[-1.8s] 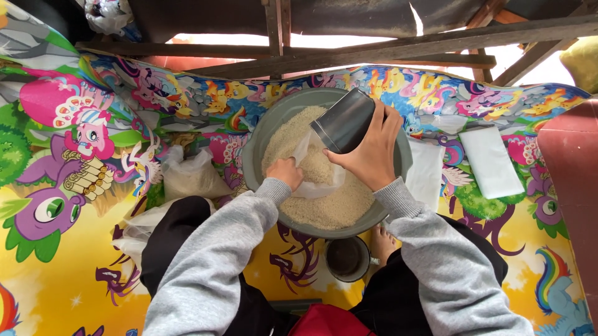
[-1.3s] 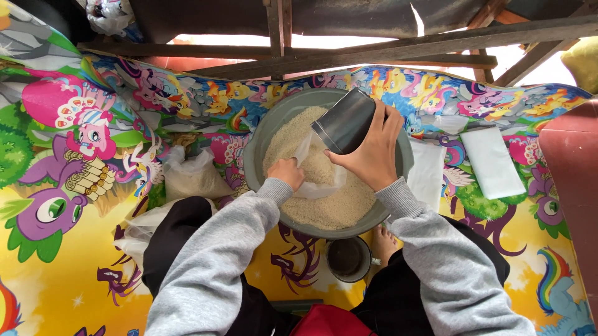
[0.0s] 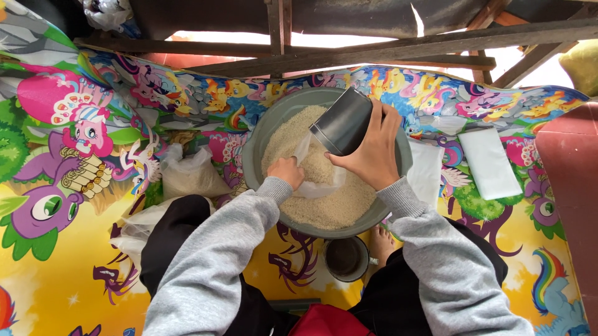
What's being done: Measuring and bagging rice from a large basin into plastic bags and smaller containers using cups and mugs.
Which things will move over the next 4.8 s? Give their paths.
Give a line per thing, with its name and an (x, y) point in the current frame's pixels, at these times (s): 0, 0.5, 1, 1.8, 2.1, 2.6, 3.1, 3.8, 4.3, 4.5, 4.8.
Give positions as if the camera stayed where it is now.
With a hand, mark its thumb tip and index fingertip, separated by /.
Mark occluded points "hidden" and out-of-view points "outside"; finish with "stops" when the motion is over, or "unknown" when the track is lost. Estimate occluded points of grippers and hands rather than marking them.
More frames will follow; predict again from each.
metal measuring cup: (343, 122) (341, 120) (328, 127) (348, 121) (381, 137) (382, 157) (373, 168) stops
left hand: (298, 168)/(292, 167) (298, 169)/(293, 167) (300, 168)/(293, 167) (297, 168)/(291, 167) (295, 170)/(287, 170) (293, 167)/(287, 171) (294, 168)/(288, 172) (301, 169)/(293, 163) (295, 163)/(289, 165) (289, 161)/(283, 162) (292, 168)/(270, 152)
right hand: (327, 153)/(370, 98) (329, 154)/(372, 97) (326, 158)/(365, 96) (338, 152)/(386, 96) (390, 121)/(410, 132) (380, 151)/(388, 168) (372, 172)/(398, 170) (336, 154)/(338, 141) (325, 158)/(335, 158) (325, 159)/(333, 157) (335, 153)/(339, 152)

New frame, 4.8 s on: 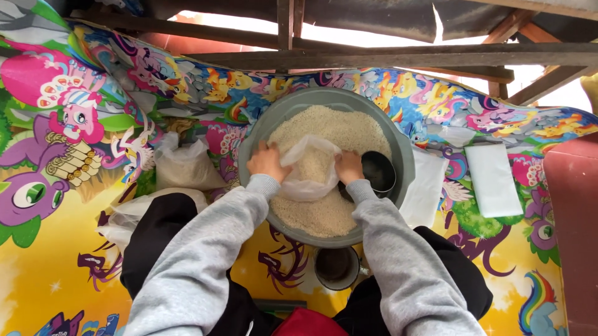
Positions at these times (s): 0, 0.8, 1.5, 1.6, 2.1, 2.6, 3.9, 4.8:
metal measuring cup: (374, 175) (374, 175) (374, 175) (374, 175) (374, 175) (374, 175) (291, 185) (320, 178)
open clear plastic bag of rice: (309, 169) (317, 161) (327, 141) (329, 141) (329, 134) (335, 137) (326, 128) (326, 128)
left hand: (293, 166)/(273, 148) (282, 150)/(278, 144) (295, 118)/(295, 116) (293, 115)/(294, 115) (292, 117)/(287, 114) (304, 119)/(291, 97) (272, 184)/(268, 182) (273, 181)/(267, 176)
right hand: (337, 154)/(342, 153) (357, 148)/(352, 148) (370, 140)/(365, 138) (368, 141)/(367, 138) (372, 134)/(374, 131) (367, 139)/(375, 135) (277, 203)/(289, 155) (314, 197)/(327, 150)

